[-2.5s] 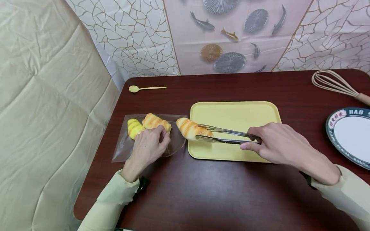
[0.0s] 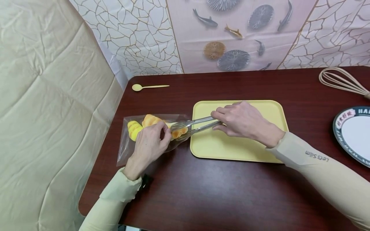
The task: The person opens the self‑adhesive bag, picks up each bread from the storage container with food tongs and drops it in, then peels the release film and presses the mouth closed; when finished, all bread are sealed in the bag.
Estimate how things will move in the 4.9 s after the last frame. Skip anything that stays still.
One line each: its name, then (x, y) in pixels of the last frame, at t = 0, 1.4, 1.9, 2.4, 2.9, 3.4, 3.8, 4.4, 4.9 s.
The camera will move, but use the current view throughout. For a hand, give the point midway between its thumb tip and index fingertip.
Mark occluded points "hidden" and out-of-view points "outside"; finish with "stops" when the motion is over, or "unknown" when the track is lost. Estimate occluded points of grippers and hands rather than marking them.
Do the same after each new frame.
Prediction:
metal food tongs: (201, 124) (208, 128) (208, 128) (202, 131) (198, 132) (205, 134) (206, 134) (201, 134) (197, 134)
orange-striped spiral bread roll: (176, 131) (172, 131) (173, 130) (171, 130) (170, 130) (170, 130) (167, 130) (166, 132) (164, 133)
right hand: (219, 124) (225, 133) (226, 134) (222, 140) (218, 142) (222, 142) (221, 141) (218, 142) (209, 142)

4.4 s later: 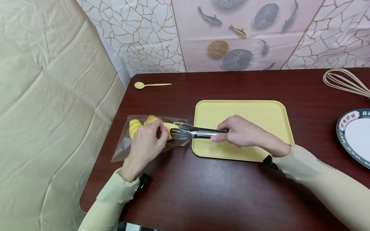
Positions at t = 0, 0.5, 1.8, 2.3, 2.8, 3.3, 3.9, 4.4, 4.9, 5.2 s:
metal food tongs: (204, 133) (200, 134) (194, 133) (215, 142) (258, 136) (302, 128) (318, 127) (314, 131) (313, 132) (316, 135)
small yellow bread: (135, 128) (136, 124) (139, 119) stops
right hand: (220, 142) (212, 142) (209, 142) (232, 152) (267, 145) (310, 139) (325, 135) (320, 143) (320, 140) (305, 131)

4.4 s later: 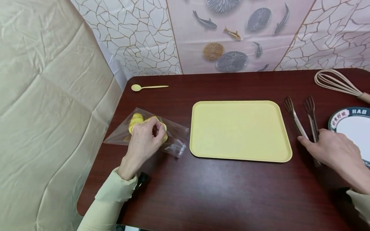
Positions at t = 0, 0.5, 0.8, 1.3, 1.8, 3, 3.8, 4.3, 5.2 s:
clear self-adhesive plastic bag: (147, 133) (147, 133) (147, 134) (147, 134) (147, 134) (156, 136) (157, 137) (153, 136) (160, 128)
orange-striped spiral bread roll: (164, 133) (164, 134) (164, 134) (164, 135) (164, 135) (159, 138) (159, 138) (156, 134) (166, 133)
golden croissant: (153, 119) (152, 119) (152, 119) (152, 120) (153, 120) (150, 132) (153, 133) (148, 128) (153, 121)
small yellow bread: (136, 122) (136, 122) (136, 122) (135, 122) (136, 122) (138, 137) (138, 117) (140, 124) (146, 139)
left hand: (164, 129) (164, 130) (164, 131) (164, 131) (164, 131) (177, 115) (185, 130) (175, 115) (142, 95)
right hand: (313, 141) (313, 138) (298, 129) (223, 144) (175, 151) (168, 154) (168, 157) (174, 153) (195, 118)

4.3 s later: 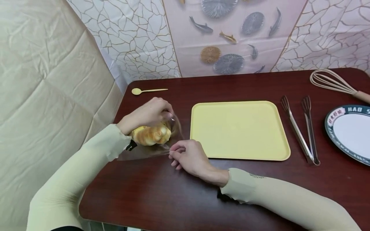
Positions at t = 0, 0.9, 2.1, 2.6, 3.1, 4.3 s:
clear self-adhesive plastic bag: (153, 137) (159, 129) (163, 114) (167, 111) (169, 112) (171, 111)
orange-striped spiral bread roll: (156, 135) (165, 134) (175, 123) (177, 126) (177, 125) (179, 123)
golden croissant: (148, 130) (153, 122) (162, 112) (167, 113) stops
small yellow bread: (141, 125) (146, 139) (156, 127) stops
left hand: (174, 116) (142, 98) (138, 96) (158, 95) (155, 92) (154, 92)
right hand: (174, 153) (193, 118) (193, 106) (191, 106) (201, 105) (206, 99)

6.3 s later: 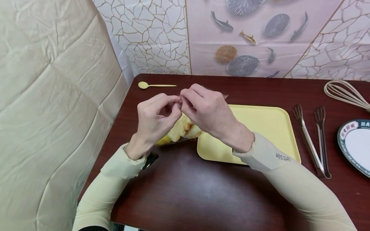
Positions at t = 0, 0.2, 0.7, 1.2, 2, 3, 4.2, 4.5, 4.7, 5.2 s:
clear self-adhesive plastic bag: (183, 122) (183, 122) (182, 122) (182, 120) (182, 116) (175, 118) (176, 119) (173, 117) stops
orange-striped spiral bread roll: (193, 132) (194, 131) (194, 132) (193, 130) (192, 127) (182, 132) (183, 133) (181, 131) (181, 130) (186, 130)
golden croissant: (180, 126) (180, 126) (180, 126) (182, 125) (179, 121) (170, 121) (172, 121) (168, 120) (169, 119) (175, 118)
thin release film strip: hidden hidden hidden (185, 98) (197, 94) (236, 102) (255, 128) stops
left hand: (181, 102) (182, 102) (185, 101) (182, 100) (168, 92) (152, 90) (156, 89) (153, 89) (150, 88) (156, 93)
right hand: (188, 98) (190, 98) (186, 100) (196, 96) (232, 95) (269, 103) (214, 119) (204, 110) (206, 110) (208, 108)

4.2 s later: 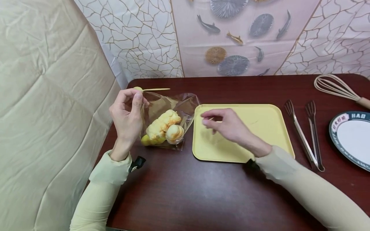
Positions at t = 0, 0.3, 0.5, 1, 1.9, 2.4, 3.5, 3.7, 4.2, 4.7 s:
orange-striped spiral bread roll: (175, 134) (173, 133) (173, 132) (178, 131) (178, 130) (179, 130) (181, 130) (181, 130) (181, 131) (180, 134)
golden croissant: (162, 123) (160, 122) (161, 121) (166, 121) (166, 120) (167, 120) (170, 120) (169, 120) (169, 121) (164, 126)
left hand: (146, 93) (143, 93) (139, 92) (147, 96) (144, 103) (142, 100) (150, 107) (151, 107) (152, 106) (155, 102)
right hand: (206, 120) (195, 111) (197, 111) (199, 108) (199, 105) (202, 106) (203, 105) (203, 105) (203, 94) (159, 98)

